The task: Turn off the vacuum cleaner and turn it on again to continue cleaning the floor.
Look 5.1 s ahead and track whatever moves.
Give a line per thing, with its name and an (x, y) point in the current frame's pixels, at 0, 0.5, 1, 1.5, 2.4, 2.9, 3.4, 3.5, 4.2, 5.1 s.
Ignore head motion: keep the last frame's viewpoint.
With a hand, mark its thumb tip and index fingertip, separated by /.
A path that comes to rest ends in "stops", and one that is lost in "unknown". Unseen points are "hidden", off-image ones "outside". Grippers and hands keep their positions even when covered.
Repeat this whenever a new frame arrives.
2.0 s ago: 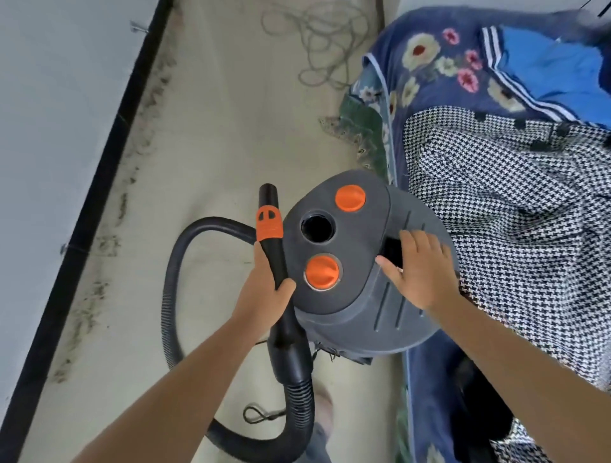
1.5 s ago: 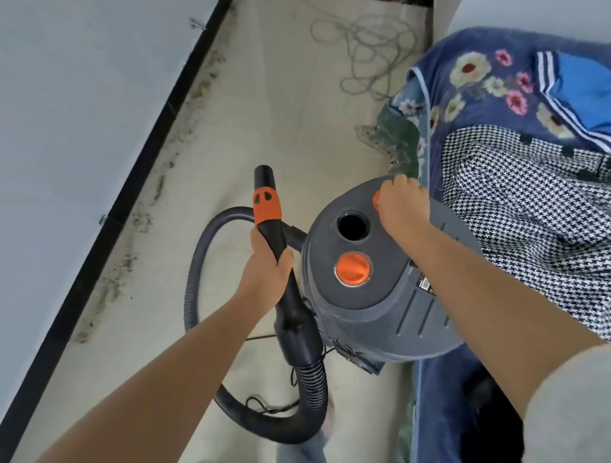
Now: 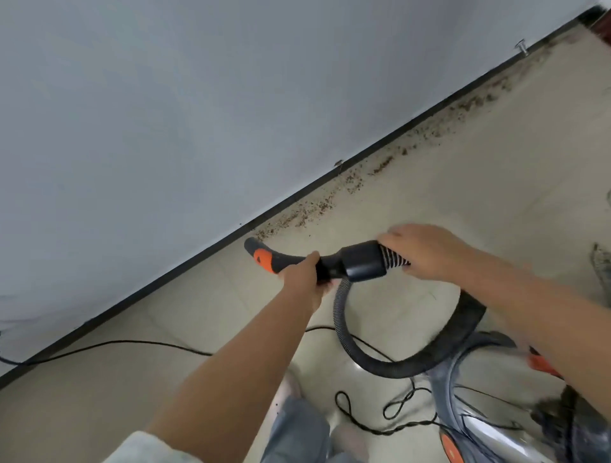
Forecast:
black vacuum hose with orange-collared nozzle: (320, 267) (332, 213) (321, 243) (295, 256) (301, 240) (284, 256) (282, 271) (273, 274) (256, 289) (280, 257)
left hand: (322, 256)/(311, 264) (329, 197)/(305, 211) (319, 231)/(289, 239) (292, 249)/(270, 261) (295, 232)/(285, 239) (280, 250)/(271, 261) (272, 267)/(268, 280) (265, 271)/(262, 277) (247, 287)/(244, 295) (271, 250)/(262, 250)
right hand: (393, 258)/(373, 237) (422, 237)/(403, 206) (355, 260)/(361, 247) (323, 268)/(328, 259) (318, 252)/(320, 244) (311, 259)/(304, 252) (307, 269)/(299, 263) (299, 273)/(291, 265) (281, 289)/(272, 280) (300, 271)/(299, 258)

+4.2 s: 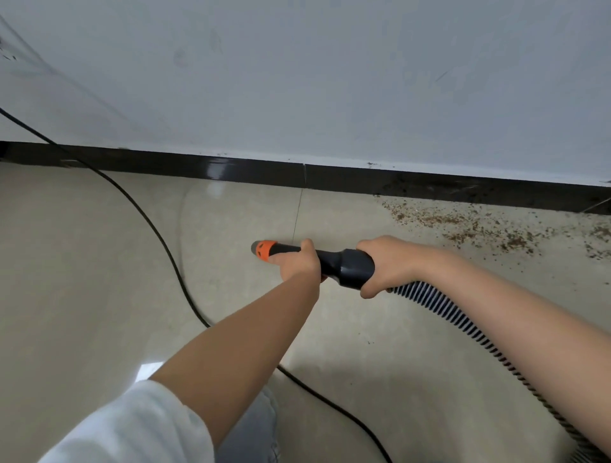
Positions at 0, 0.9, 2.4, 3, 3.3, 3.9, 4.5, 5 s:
black vacuum hose with orange-collared nozzle: (317, 261) (393, 247) (448, 257) (521, 269) (511, 269) (364, 272) (354, 276) (390, 251)
left hand: (306, 245)/(292, 256) (386, 227)/(370, 220) (444, 236)/(425, 230) (524, 249)/(492, 238) (509, 249)/(483, 238) (356, 246)/(339, 246) (345, 251)/(331, 252) (381, 228)/(362, 233)
right hand: (358, 293)/(355, 266) (414, 296)/(431, 272) (463, 311)/(488, 294) (527, 321)/(561, 309) (522, 319)/(556, 307) (395, 328)/(414, 304) (378, 331)/(397, 309) (412, 305)/(427, 284)

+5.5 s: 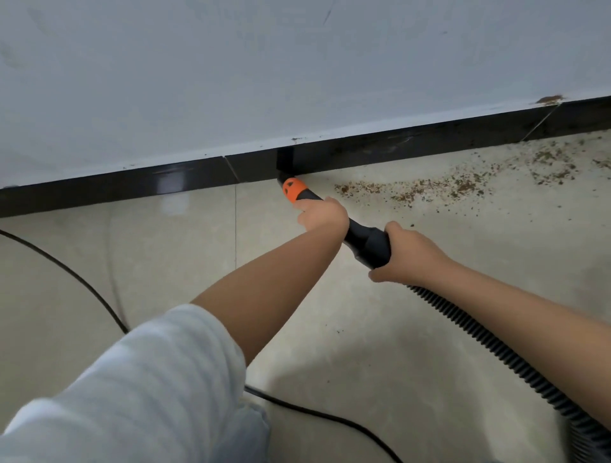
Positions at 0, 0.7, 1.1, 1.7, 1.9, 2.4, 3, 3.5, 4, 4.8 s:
black vacuum hose with orange-collared nozzle: (341, 225) (285, 258) (263, 306) (341, 263) (341, 263) (314, 243) (396, 227) (386, 216) (415, 208) (526, 198)
left hand: (323, 196)/(293, 204) (269, 237)/(234, 250) (244, 283)/(207, 297) (312, 252)/(295, 275) (322, 245)/(292, 263) (300, 222)/(267, 233) (386, 205)/(350, 204) (374, 192)/(344, 193) (402, 186)/(370, 183) (517, 175)/(480, 171)
right hand: (371, 271)/(385, 244) (328, 291)/(331, 266) (309, 333)/(312, 308) (395, 302)/(400, 270) (392, 302)/(396, 269) (364, 278)/(362, 245) (439, 279)/(459, 248) (420, 262)/(434, 231) (445, 254)/(465, 225) (553, 252)/(585, 229)

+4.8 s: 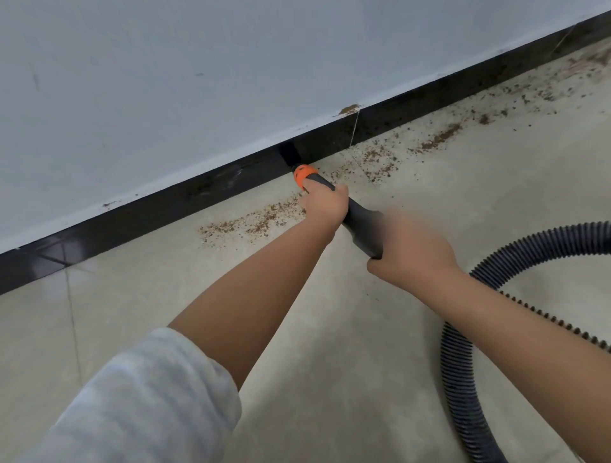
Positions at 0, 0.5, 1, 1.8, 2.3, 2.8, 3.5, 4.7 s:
black vacuum hose with orange-collared nozzle: (344, 206) (370, 194) (226, 246) (156, 286) (207, 290) (239, 259) (266, 283) (349, 263)
left hand: (334, 186)/(311, 187) (363, 172)/(334, 174) (210, 225)/(182, 230) (143, 266)/(128, 272) (197, 267)/(178, 273) (227, 234)/(212, 241) (249, 258)/(239, 270) (327, 239)/(312, 262)
right hand: (371, 254)/(388, 225) (396, 242)/(417, 215) (265, 284)/(271, 253) (194, 321)/(189, 291) (247, 331)/(246, 297) (277, 301)/(282, 266) (314, 327)/(316, 290) (408, 316)/(412, 271)

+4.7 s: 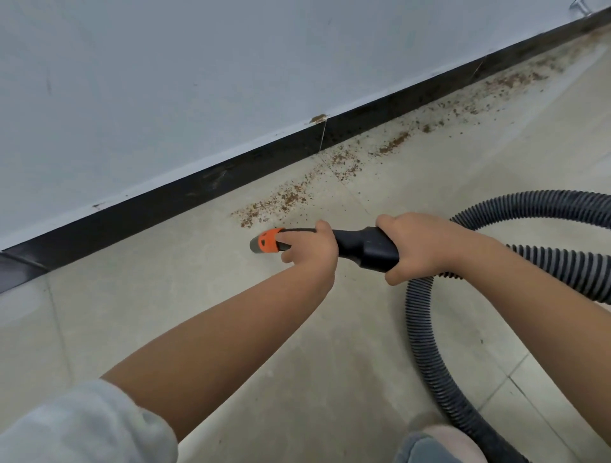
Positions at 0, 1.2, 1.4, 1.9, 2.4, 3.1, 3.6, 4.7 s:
black vacuum hose with orange-collared nozzle: (329, 242) (344, 223) (320, 220) (291, 250) (272, 267) (382, 93) hidden hidden
left hand: (308, 224)/(295, 248) (324, 205)/(311, 223) (306, 200)/(278, 211) (282, 234)/(243, 256) (259, 252)/(220, 276) (389, 66)/(249, 78) unknown
right hand: (381, 275)/(380, 239) (390, 256)/(394, 222) (360, 258)/(369, 226) (351, 277)/(343, 248) (334, 284)/(321, 253) (561, 132)/(521, 68) unknown

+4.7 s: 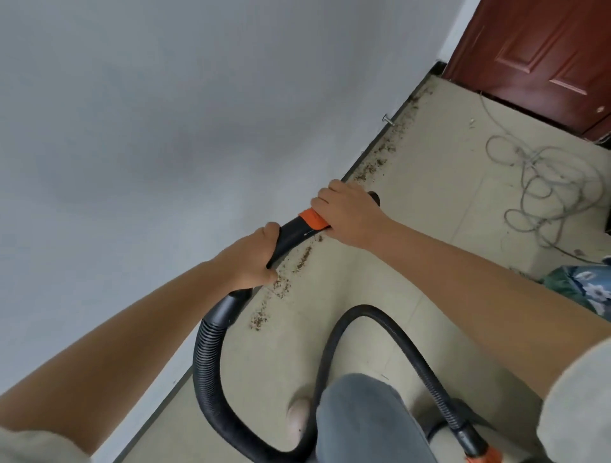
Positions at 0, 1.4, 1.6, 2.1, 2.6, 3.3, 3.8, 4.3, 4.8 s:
black vacuum hose with orange-collared nozzle: (273, 250) (373, 188) (359, 199) (308, 239) (322, 293) (291, 345) (300, 345) (303, 353) (304, 358)
left hand: (275, 270)/(278, 243) (378, 200)/(367, 193) (370, 208)/(353, 200) (323, 262)/(306, 260) (345, 304)/(336, 313) (311, 347)/(302, 358) (321, 348)/(313, 357) (325, 355)/(318, 366) (325, 361)/(318, 371)
right hand: (323, 225)/(315, 202) (411, 174)/(393, 159) (394, 180)/(379, 167) (318, 208)/(304, 204) (310, 290)/(295, 274) (277, 341)/(270, 335) (286, 341)/(284, 335) (294, 355)/(285, 341) (295, 361)/(287, 346)

